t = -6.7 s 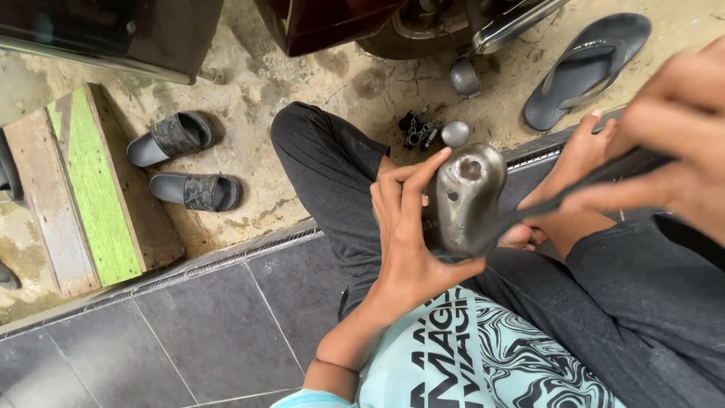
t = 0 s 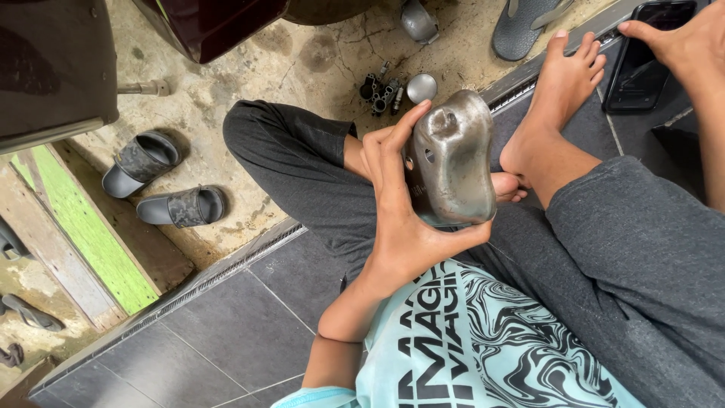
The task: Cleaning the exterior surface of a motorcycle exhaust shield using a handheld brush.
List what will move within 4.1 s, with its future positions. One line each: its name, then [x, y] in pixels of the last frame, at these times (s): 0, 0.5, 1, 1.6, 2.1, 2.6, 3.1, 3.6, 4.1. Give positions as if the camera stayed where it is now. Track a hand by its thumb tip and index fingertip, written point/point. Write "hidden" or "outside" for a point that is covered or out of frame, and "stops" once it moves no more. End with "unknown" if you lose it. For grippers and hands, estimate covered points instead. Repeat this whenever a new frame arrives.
metal exhaust shield: [455, 161] [448, 162] [458, 163] [482, 178] [479, 174] [452, 165] [453, 166] [446, 165] [438, 157]
black handheld brush: hidden hidden [547, 163] [565, 124] [567, 81] [510, 115] [537, 61] [506, 117] [549, 38]
left hand: [490, 212]/[420, 107] [487, 211]/[417, 108] [502, 195]/[421, 104] [493, 239]/[441, 112] [492, 235]/[433, 112] [472, 219]/[404, 107] [473, 219]/[410, 111] [478, 217]/[398, 109] [477, 210]/[385, 100]

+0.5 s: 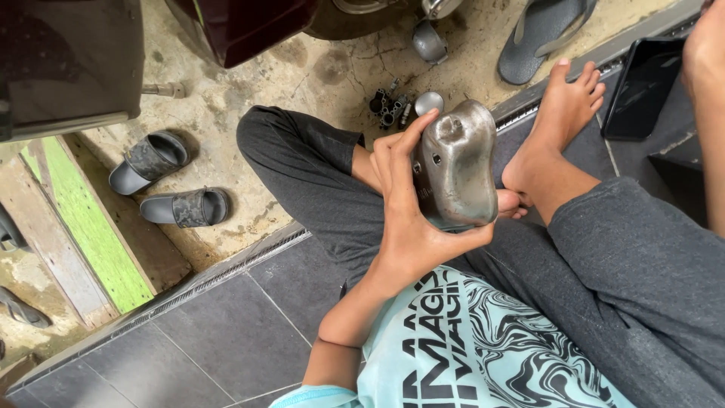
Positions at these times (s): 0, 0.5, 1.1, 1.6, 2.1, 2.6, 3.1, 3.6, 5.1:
metal exhaust shield: [459, 167] [468, 168] [490, 183] [487, 180] [461, 170] [462, 171] [455, 170] [449, 161] [487, 176]
black handheld brush: hidden [552, 173] [572, 136] [573, 95] [517, 125] [545, 75] [514, 127] [557, 55] [551, 143]
left hand: [493, 216]/[432, 113] [509, 200]/[436, 109] [497, 244]/[454, 118] [496, 240]/[446, 118] [477, 224]/[419, 112] [479, 224]/[423, 117] [484, 222]/[412, 114] [484, 214]/[401, 104] [501, 215]/[442, 110]

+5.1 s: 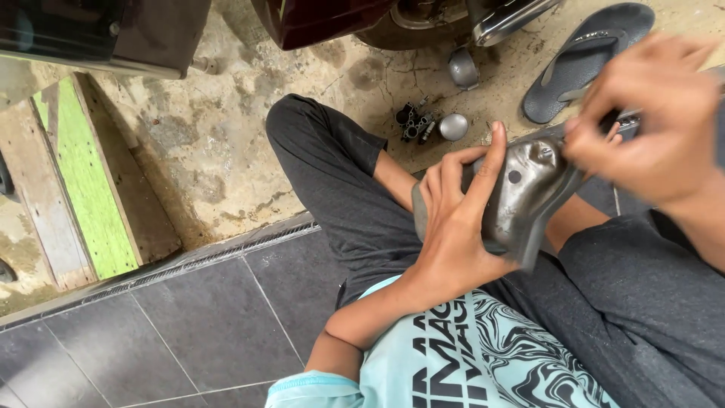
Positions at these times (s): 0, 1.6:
black handheld brush: [572, 181] [630, 69]
left hand: [527, 236]/[500, 127] [528, 242]/[512, 116]
right hand: [586, 106]/[606, 119] [670, 86]/[664, 96]

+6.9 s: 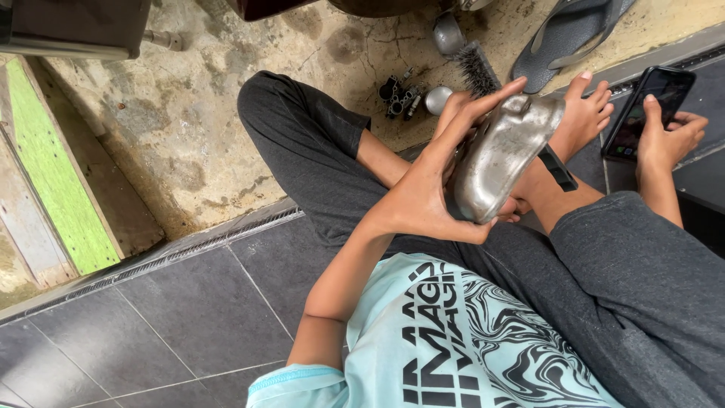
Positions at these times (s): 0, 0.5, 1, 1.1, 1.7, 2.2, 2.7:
metal exhaust shield: [505, 156] [505, 156] [499, 158] [516, 159] [513, 158] [497, 143] [492, 160]
black handheld brush: [498, 96] [496, 94] [486, 95] [497, 93] [494, 92] [555, 132] [572, 103]
left hand: [498, 229]/[514, 89] [495, 231]/[513, 90] [503, 228]/[506, 90] [511, 229]/[515, 88] [510, 223]/[512, 101] [502, 205]/[491, 92] [498, 215]/[498, 112]

